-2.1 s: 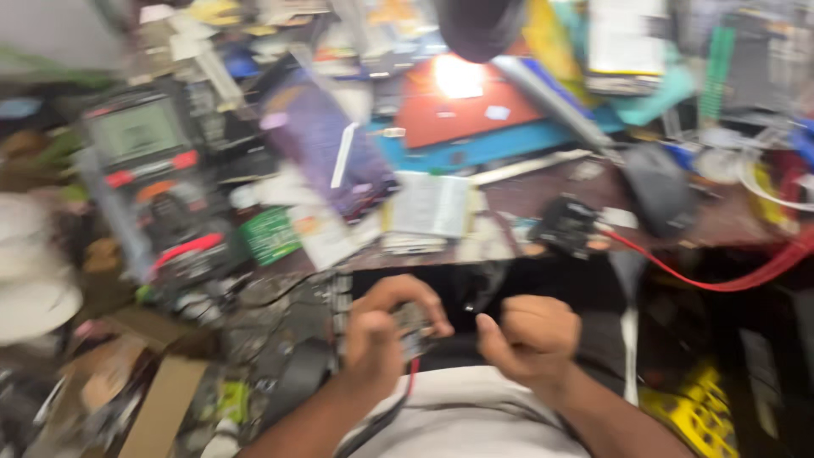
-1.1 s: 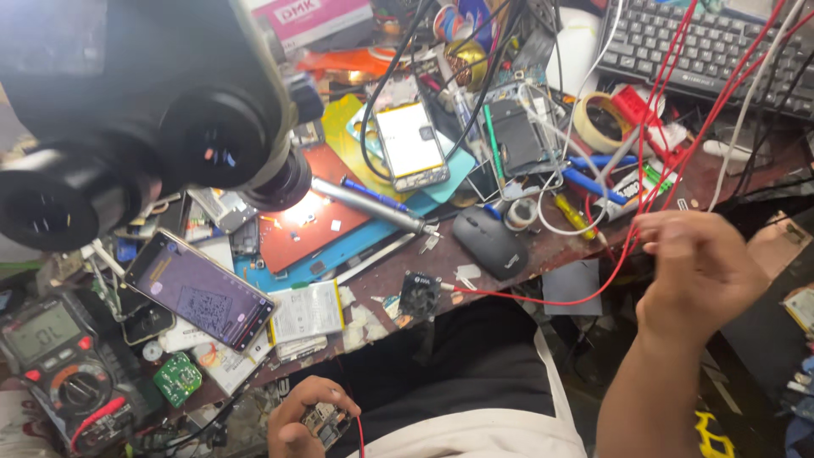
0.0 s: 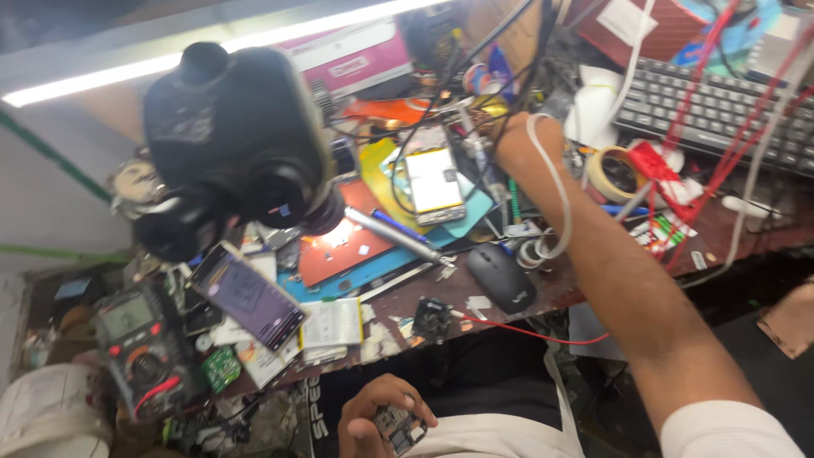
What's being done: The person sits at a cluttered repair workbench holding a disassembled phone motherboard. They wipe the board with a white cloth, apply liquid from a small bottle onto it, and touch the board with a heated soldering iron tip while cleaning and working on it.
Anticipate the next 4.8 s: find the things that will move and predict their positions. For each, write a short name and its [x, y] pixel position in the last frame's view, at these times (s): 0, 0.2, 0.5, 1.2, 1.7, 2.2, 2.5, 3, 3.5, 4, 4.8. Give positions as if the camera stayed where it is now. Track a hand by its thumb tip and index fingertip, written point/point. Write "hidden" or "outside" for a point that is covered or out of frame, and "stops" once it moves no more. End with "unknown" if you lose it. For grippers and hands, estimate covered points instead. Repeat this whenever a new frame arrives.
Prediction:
phone motherboard: [399, 429] [369, 426] [342, 419] [341, 435] [336, 417] [331, 392] [321, 417] [277, 435] stops
white cleaning cloth: hidden hidden [524, 161] [414, 386] [374, 385] [369, 383] [438, 393] [370, 451] [348, 457] [334, 445] [392, 426]
looped white cable: [562, 197] [596, 197] [610, 219] hidden hidden hidden hidden hidden hidden hidden hidden
left hand: [352, 425]/[407, 403] [321, 432]/[381, 404] [287, 409]/[349, 391] [313, 398]/[372, 378] [342, 381]/[360, 379] [344, 375]/[365, 369] [274, 386]/[350, 374] outside/[317, 394] outside/[313, 394] [266, 456]/[298, 395] outside/[262, 406]
right hand: [496, 135]/[508, 137] [501, 122]/[510, 128] [568, 150]/[550, 153] [415, 368]/[431, 369] [398, 351]/[387, 364] [358, 408]/[373, 373] [430, 396]/[452, 380] outside/[371, 452] outside/[345, 457] [342, 447]/[333, 442] [389, 445]/[385, 425]

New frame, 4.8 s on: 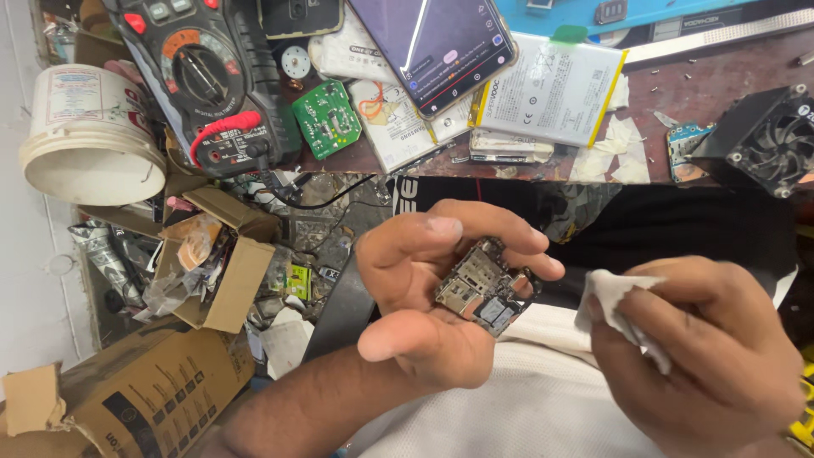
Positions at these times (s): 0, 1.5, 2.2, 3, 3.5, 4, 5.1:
phone motherboard: [486, 288] [459, 260] [456, 276] [462, 291] [460, 277] [454, 286] [468, 324]
white cleaning cloth: [617, 305] [564, 200] [554, 251] [540, 324] [503, 299] [503, 312] [523, 318]
left hand: [374, 344]/[444, 222] [385, 324]/[423, 207] [408, 333]/[450, 211] [339, 317]/[531, 232] [355, 309]/[542, 216] [346, 333]/[533, 226] [386, 402]/[539, 234]
right hand: [596, 325]/[613, 303] [569, 216]/[561, 193] [547, 222]/[544, 217] [508, 323]/[522, 305] [500, 304]/[494, 297] [503, 328]/[501, 309] [517, 335]/[524, 308]

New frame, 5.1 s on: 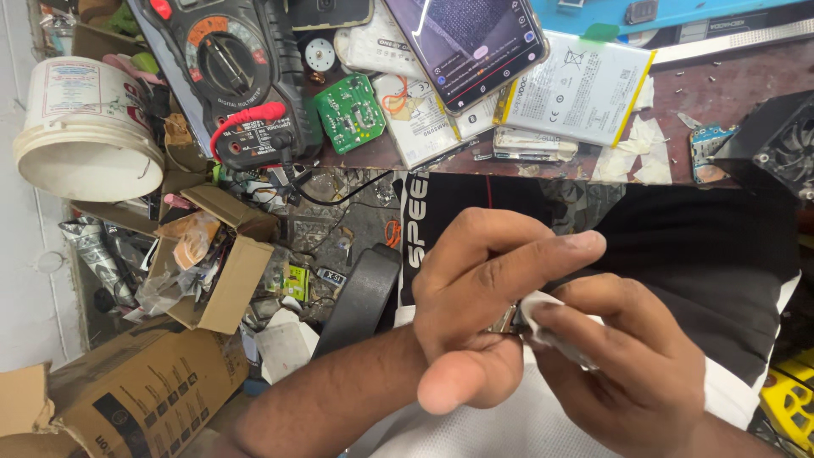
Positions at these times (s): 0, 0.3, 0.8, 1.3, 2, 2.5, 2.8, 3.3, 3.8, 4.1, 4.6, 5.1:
phone motherboard: [509, 321] [498, 309] [503, 299] [516, 305] [517, 307] [501, 314] [505, 351] [518, 270] [517, 266] [521, 271] [546, 298] [537, 298]
white cleaning cloth: [544, 318] [525, 318] [533, 303] [623, 330] [550, 333] [556, 331] [543, 338] [541, 335] [531, 315] [552, 317] [645, 327] [637, 353]
left hand: [433, 397]/[573, 232] [450, 365]/[563, 226] [452, 344]/[566, 208] [385, 338]/[559, 212] [389, 355]/[557, 225] [496, 317]/[538, 236] [540, 335]/[562, 258] [423, 197]/[590, 222] [434, 180]/[581, 221] [437, 179]/[582, 225] [436, 215]/[617, 239] [411, 265]/[599, 221]
right hand: [537, 335]/[547, 308] [515, 336]/[524, 321] [556, 324]/[548, 306] [624, 333]/[621, 307] [553, 343]/[563, 338] [534, 366]/[557, 337] [519, 346]/[537, 322] [521, 346]/[529, 338] [518, 316]/[538, 324] [531, 315]/[548, 322] [616, 345]/[639, 323] [648, 349]/[630, 333]

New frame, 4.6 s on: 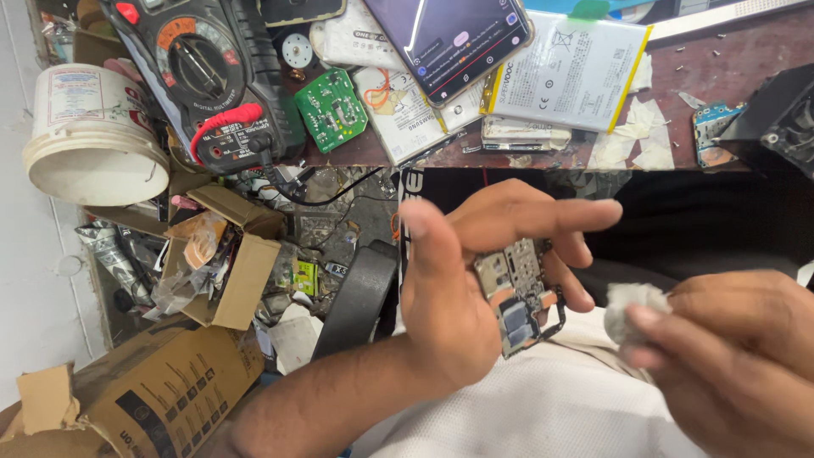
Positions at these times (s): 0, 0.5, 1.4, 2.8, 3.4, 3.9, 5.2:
phone motherboard: [519, 295] [504, 296] [506, 257] [536, 311] [534, 338] [534, 344] [474, 244]
white cleaning cloth: [633, 318] [632, 342] [548, 322] [698, 264] [663, 260] [674, 250] [582, 245]
left hand: [398, 216]/[597, 230] [364, 270]/[576, 212] [418, 173]/[574, 209] [420, 219]/[627, 265] [393, 293]/[638, 300] [386, 294]/[635, 308] [382, 169]/[494, 177]
right hand: [606, 337]/[627, 315] [641, 339]/[623, 323] [560, 405]/[569, 406] [778, 261]/[731, 256] [710, 280]/[739, 237] [748, 267]/[746, 240] [572, 266]/[562, 244]

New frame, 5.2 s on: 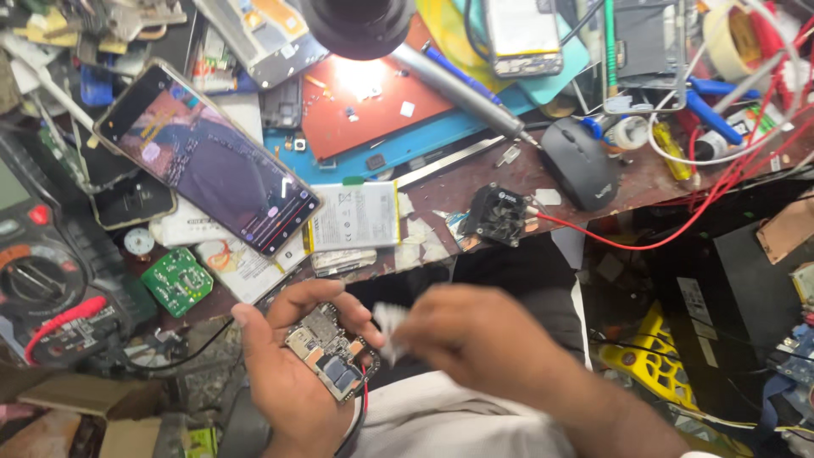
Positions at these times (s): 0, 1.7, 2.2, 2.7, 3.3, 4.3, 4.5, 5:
phone motherboard: [331, 352] [361, 365] [319, 420] [339, 430] [347, 421] [353, 424] stops
white cleaning cloth: [390, 329] [353, 182] stops
curved-blade knife with brass collar: hidden [567, 175] [476, 416] outside outside outside outside outside
left hand: [235, 315]/[334, 294] [266, 321]/[405, 328] outside/[367, 346] outside/[398, 350] [211, 457]/[401, 342] [210, 446]/[370, 353] [210, 445]/[372, 346] outside/[368, 355]
right hand: [408, 344]/[395, 330] [597, 217]/[586, 219] [509, 429]/[475, 406] outside outside/[466, 457] [471, 454]/[453, 411] [502, 452]/[480, 399] [488, 457]/[471, 418]

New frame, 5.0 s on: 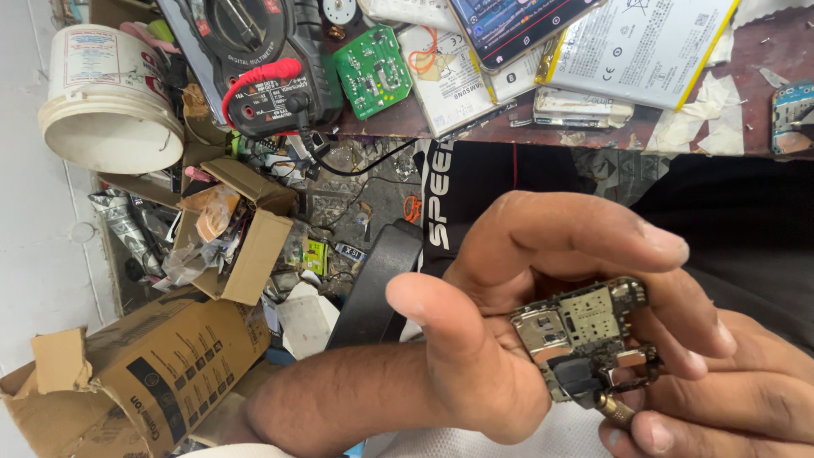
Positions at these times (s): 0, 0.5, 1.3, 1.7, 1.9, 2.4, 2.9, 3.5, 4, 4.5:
phone motherboard: [584, 341] [568, 349] [572, 353] [572, 353] [571, 356] [569, 359] [568, 359] [570, 357] [564, 343] [610, 373]
curved-blade knife with brass collar: [614, 408] [601, 411] [609, 414] [613, 413] [612, 415] [614, 412] [625, 411] [614, 434] [704, 444] [639, 442]
left hand: [394, 294]/[624, 253] [366, 318]/[579, 278] [376, 345]/[606, 285] [382, 357]/[615, 289] [382, 358]/[624, 291] [385, 374]/[620, 303] [392, 379]/[624, 305] [380, 373]/[615, 303] [394, 365]/[609, 291] [649, 366]/[538, 371]
right hand: [636, 410]/[636, 365] [609, 387]/[621, 370] [616, 417]/[635, 426] [606, 397]/[628, 398] [605, 412]/[632, 424] [615, 378]/[630, 349] [622, 404]/[648, 419] [638, 406]/[626, 367] outside/[734, 439] [709, 450]/[706, 436]

